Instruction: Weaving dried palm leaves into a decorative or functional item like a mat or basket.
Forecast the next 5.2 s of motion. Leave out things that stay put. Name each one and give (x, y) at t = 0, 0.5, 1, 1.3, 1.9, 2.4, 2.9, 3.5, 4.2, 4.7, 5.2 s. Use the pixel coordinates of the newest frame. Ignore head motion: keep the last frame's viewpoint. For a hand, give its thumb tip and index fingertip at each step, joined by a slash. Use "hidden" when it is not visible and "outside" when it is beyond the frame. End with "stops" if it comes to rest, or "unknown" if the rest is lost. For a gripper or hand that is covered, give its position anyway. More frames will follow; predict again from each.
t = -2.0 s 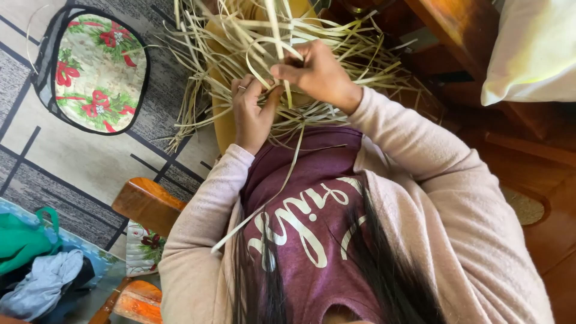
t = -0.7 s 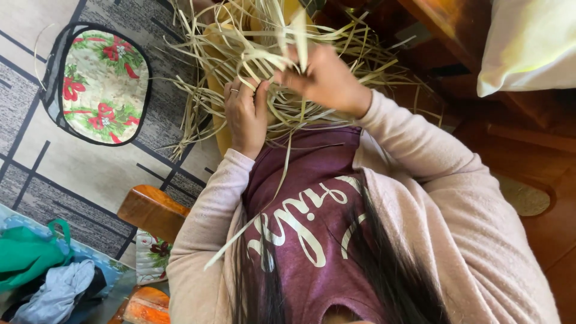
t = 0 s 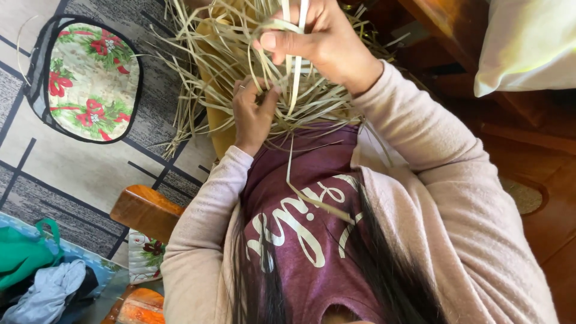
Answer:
left hand: (281, 86)/(275, 90) (269, 81)/(269, 72) (271, 84)/(273, 76) (269, 80)/(266, 86) (268, 78)/(270, 87) (282, 85)/(277, 82) (276, 80)/(280, 73) (259, 72)/(269, 67) (260, 89)/(269, 80) (262, 90)/(268, 89) (282, 88)/(287, 78)
right hand: (260, 40)/(260, 48) (261, 75)/(262, 75) (271, 106)/(270, 99) (277, 95)/(289, 102) (273, 94)/(278, 96) (281, 73)/(291, 81) (278, 60)/(274, 59) (268, 89)/(268, 75) (278, 96)/(277, 93) (280, 103)/(282, 102) (284, 76)/(285, 78)

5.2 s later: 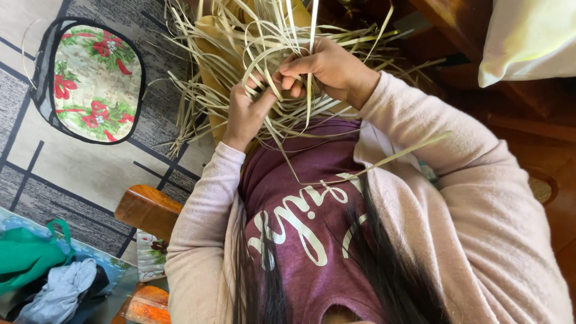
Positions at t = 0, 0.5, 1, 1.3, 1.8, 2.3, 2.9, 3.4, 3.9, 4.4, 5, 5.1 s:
partly woven bunch of dried palm leaf strips: (277, 68) (280, 69) (272, 69) (273, 67) (273, 60) (274, 70) (272, 76) (270, 75) (271, 75) (279, 78) stops
left hand: (280, 85)/(285, 76) (279, 83)/(279, 76) (270, 80)/(269, 66) (270, 82)/(272, 75) (272, 71)/(268, 77) (248, 70)/(254, 61) (270, 85)/(269, 82) (267, 80)/(271, 80) (272, 83)/(276, 85) (284, 92)/(282, 93) (290, 97)/(289, 91) (289, 98)/(286, 85)
right hand: (282, 74)/(283, 75) (297, 73)/(274, 40) (310, 42)/outside (298, 86)/(279, 81) (288, 112)/(272, 96) (358, 11)/(345, 24) (280, 81)/(269, 73) (274, 89)/(277, 90) (288, 86)/(279, 98) (277, 77)/(272, 83) (290, 103)/(263, 84) (274, 67)/(264, 54)

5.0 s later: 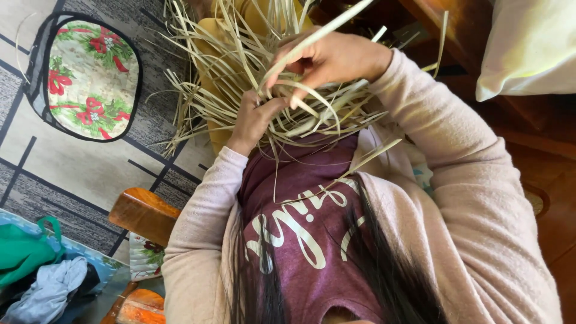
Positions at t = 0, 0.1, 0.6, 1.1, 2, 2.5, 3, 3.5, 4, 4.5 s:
partly woven bunch of dried palm leaf strips: (284, 81) (285, 83) (282, 77) (280, 74) (268, 69) (265, 76) (262, 76) (256, 85) (266, 85) (247, 95)
left hand: (292, 101)/(290, 95) (291, 102)/(288, 88) (283, 99)/(287, 97) (285, 86)/(288, 100) (287, 81)/(265, 80) (268, 103)/(262, 105) (261, 97)/(256, 97) (243, 117)/(241, 104) (259, 111)/(259, 114) (264, 112)/(263, 117)
right hand: (293, 108)/(267, 89) (279, 72)/(269, 59) (276, 23)/(281, 33) (283, 104)/(294, 102) (272, 89)/(270, 80) (274, 96)/(268, 87) (285, 108)/(274, 96) (287, 110)/(262, 96) (301, 54)/(294, 44) (256, 118)/(253, 121)

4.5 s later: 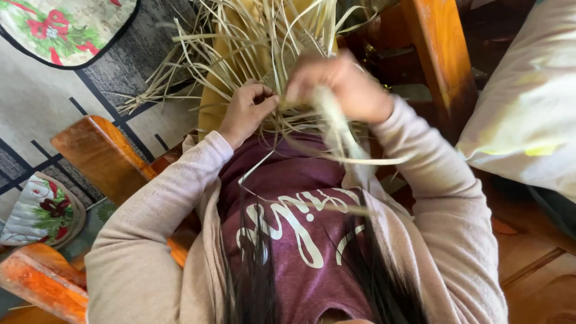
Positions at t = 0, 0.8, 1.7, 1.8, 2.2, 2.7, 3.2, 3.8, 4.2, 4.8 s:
partly woven bunch of dried palm leaf strips: (283, 74) (279, 78) (289, 74) (291, 75) (297, 75) (297, 75) (302, 74) stops
left hand: (282, 100)/(279, 104) (275, 98)/(277, 96) (291, 97)/(287, 102) (291, 98)/(296, 89) (295, 96)/(293, 97) (296, 95)/(303, 85) (296, 93)/(297, 96) (294, 91)/(302, 82) (301, 88)/(304, 79) (296, 99)/(284, 79)
right hand: (293, 95)/(289, 97) (286, 110)/(277, 106) (290, 90)/(303, 91) (290, 101)/(284, 83) (304, 100)/(297, 96) (297, 90)/(308, 82) (306, 95)/(310, 97) (309, 83)/(317, 84) (306, 88)/(314, 87) (301, 74)/(309, 64)

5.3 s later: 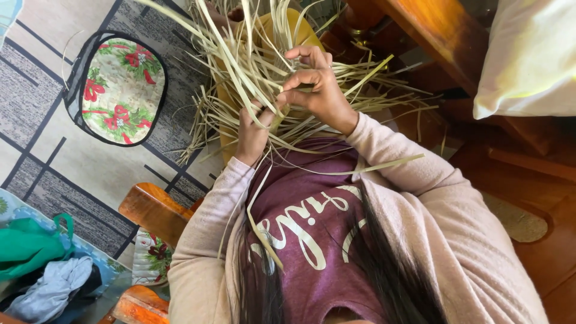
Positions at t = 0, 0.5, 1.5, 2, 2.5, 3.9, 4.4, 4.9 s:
partly woven bunch of dried palm leaf strips: (275, 90) (273, 92) (276, 93) (277, 93) (278, 92) (266, 94) (259, 100) (264, 103)
left hand: (280, 105)/(285, 95) (283, 108)/(282, 100) (292, 106)/(283, 97) (288, 100)/(281, 107) (268, 97)/(247, 101) (253, 106)/(249, 108) (259, 121)/(260, 122) (265, 114)/(269, 115)
right hand: (277, 98)/(284, 94) (275, 128)/(282, 101) (292, 97)/(291, 101) (263, 110)/(267, 114) (290, 90)/(286, 87) (286, 145)/(259, 95) (289, 105)/(265, 101) (258, 106)/(269, 104)

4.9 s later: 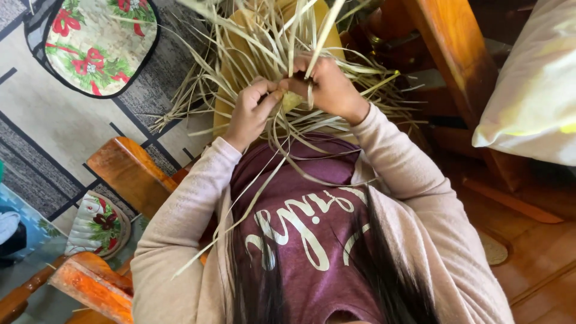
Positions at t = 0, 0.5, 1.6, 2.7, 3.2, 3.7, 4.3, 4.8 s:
partly woven bunch of dried palm leaf strips: (286, 81) (286, 80) (298, 83) (299, 80) (304, 80) stops
left hand: (283, 93)/(286, 96) (280, 100)/(283, 100) (289, 102)/(287, 107) (290, 100)/(292, 106) (300, 103)/(303, 106) (297, 100)/(295, 108) (299, 99)/(303, 107) (286, 102)/(288, 82)
right hand: (281, 82)/(293, 83) (284, 102)/(291, 83) (288, 85)/(294, 83) (302, 110)/(299, 109) (300, 107)/(301, 90) (300, 113)/(305, 110) (315, 114)/(307, 65) (310, 106)/(306, 98)

